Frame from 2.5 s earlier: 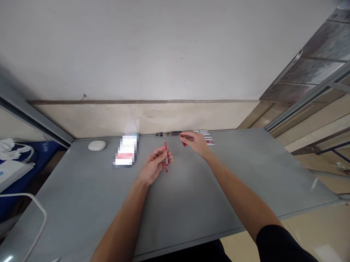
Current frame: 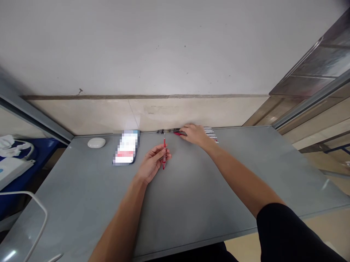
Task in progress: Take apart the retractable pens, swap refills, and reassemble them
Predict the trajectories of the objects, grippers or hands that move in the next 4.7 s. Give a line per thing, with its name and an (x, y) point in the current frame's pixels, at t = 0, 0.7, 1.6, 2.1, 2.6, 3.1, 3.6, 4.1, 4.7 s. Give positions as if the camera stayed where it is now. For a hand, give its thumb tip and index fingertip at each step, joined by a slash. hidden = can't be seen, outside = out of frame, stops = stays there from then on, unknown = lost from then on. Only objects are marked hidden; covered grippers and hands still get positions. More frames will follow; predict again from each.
red and clear pen barrel: (164, 159) (167, 159) (175, 165) (176, 166) (174, 163) (168, 155) (170, 154) stops
red ink refill: (165, 145) (171, 146) (184, 154) (185, 155) (200, 145) (190, 156) stops
left hand: (165, 150)/(167, 146) (171, 152)/(171, 147) (182, 160)/(180, 159) (183, 160)/(184, 161) (178, 156)/(180, 154) (167, 150)/(168, 146) (170, 152)/(170, 147) stops
right hand: (181, 135)/(180, 132) (184, 142)/(181, 143) (189, 149)/(190, 147) (189, 148)/(191, 146) (208, 138)/(208, 135) (192, 147)/(188, 144) (192, 147)/(189, 144) (192, 148)/(189, 147) (192, 146)/(188, 143)

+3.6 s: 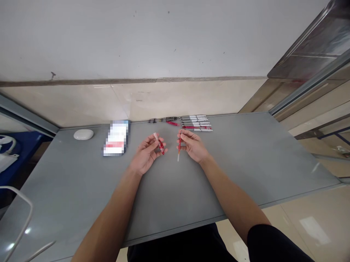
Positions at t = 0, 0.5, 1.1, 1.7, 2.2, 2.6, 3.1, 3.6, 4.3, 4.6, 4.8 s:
right hand: (182, 135)/(179, 133) (182, 137)/(179, 136) (182, 134)/(179, 132) (182, 135)/(179, 132) (186, 131)/(184, 129) (186, 131)/(186, 129) (184, 132)/(184, 130) (182, 134)/(182, 131) (182, 135)/(183, 134) (183, 134)/(185, 133) (183, 134)/(186, 134)

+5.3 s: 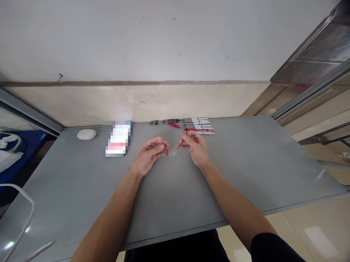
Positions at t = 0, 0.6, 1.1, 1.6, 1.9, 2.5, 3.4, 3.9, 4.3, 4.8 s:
red ink refill: (181, 143) (179, 146) (179, 146) (180, 144) (180, 145) (180, 152) (181, 144) (180, 146) (182, 142) (188, 131)
left hand: (163, 146)/(162, 142) (158, 142)/(160, 136) (160, 143)/(156, 143) (159, 141)/(155, 140) (161, 143)/(159, 140) (160, 144)/(161, 139) (164, 147)/(166, 140) (161, 143)/(162, 138) (167, 143)/(166, 138) (174, 149)/(178, 147)
right hand: (184, 136)/(188, 136) (182, 138)/(182, 136) (183, 138)/(183, 136) (184, 136)/(187, 136) (184, 136)/(185, 136) (182, 140)/(179, 139) (186, 135)/(185, 133) (184, 136)/(182, 135) (186, 133)/(186, 132) (199, 119)/(199, 118)

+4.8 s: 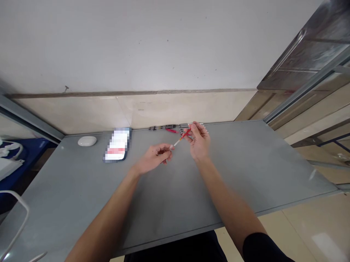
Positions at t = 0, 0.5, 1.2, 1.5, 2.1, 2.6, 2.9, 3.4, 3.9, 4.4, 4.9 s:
red and clear pen barrel: (166, 152) (167, 153) (168, 159) (166, 159) (159, 153) (156, 151) (157, 151) (156, 150) (160, 153) (162, 151) (159, 158)
red pen grip section: (171, 131) (171, 131) (171, 131) (171, 131) (171, 131) (171, 130) (171, 130) (170, 129) (175, 137) (180, 138) (180, 141)
red ink refill: (184, 135) (180, 139) (173, 147) (172, 146) (160, 140) (155, 137) (155, 137) (155, 136) (159, 138) (165, 137) (165, 144)
left hand: (171, 152)/(175, 151) (174, 152)/(177, 152) (173, 155)/(175, 154) (172, 154)/(175, 153) (161, 149)/(164, 146) (157, 147)/(160, 145) (157, 146)/(161, 145) (158, 146)/(160, 144) (161, 148)/(164, 146) (166, 147)/(167, 146) (163, 153)/(166, 152)
right hand: (194, 124)/(194, 123) (186, 131)/(186, 130) (177, 137)/(178, 136) (177, 137)/(177, 137) (170, 133)/(169, 130) (172, 131)/(171, 131) (173, 130)/(170, 131) (173, 131)/(168, 128) (175, 137)/(173, 134) (179, 138)/(180, 136) (180, 142)/(181, 137)

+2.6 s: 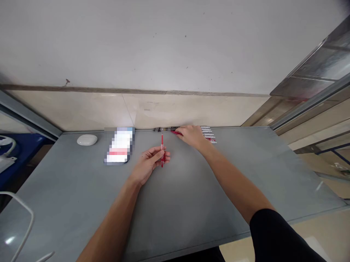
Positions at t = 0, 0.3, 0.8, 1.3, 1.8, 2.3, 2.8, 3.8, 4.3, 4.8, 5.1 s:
red and clear pen barrel: (162, 156) (163, 156) (163, 155) (167, 158) (169, 157) (166, 163) (165, 166) (166, 167) (166, 166) (168, 165) (169, 166)
red pen grip section: (177, 132) (177, 133) (177, 132) (183, 141) (189, 143) (189, 146) (195, 143) (197, 140) (192, 143) (191, 142) (185, 146)
red ink refill: (162, 140) (162, 140) (162, 140) (166, 142) (173, 142) (172, 149) (175, 153) (179, 156) stops
left hand: (164, 152)/(167, 149) (165, 151)/(167, 149) (165, 150)/(167, 148) (168, 153)/(170, 151) (174, 153)/(175, 150) (171, 159)/(173, 157) (170, 164)/(174, 162) (173, 166)/(177, 164) stops
right hand: (178, 134)/(177, 133) (179, 132)/(176, 133) (179, 134)/(174, 130) (184, 142)/(180, 138) (188, 143)/(189, 141) (189, 148)/(190, 143) (195, 142)/(198, 139) (197, 140)/(200, 137) (192, 143)/(194, 139) (191, 143)/(193, 139) (186, 147)/(186, 140)

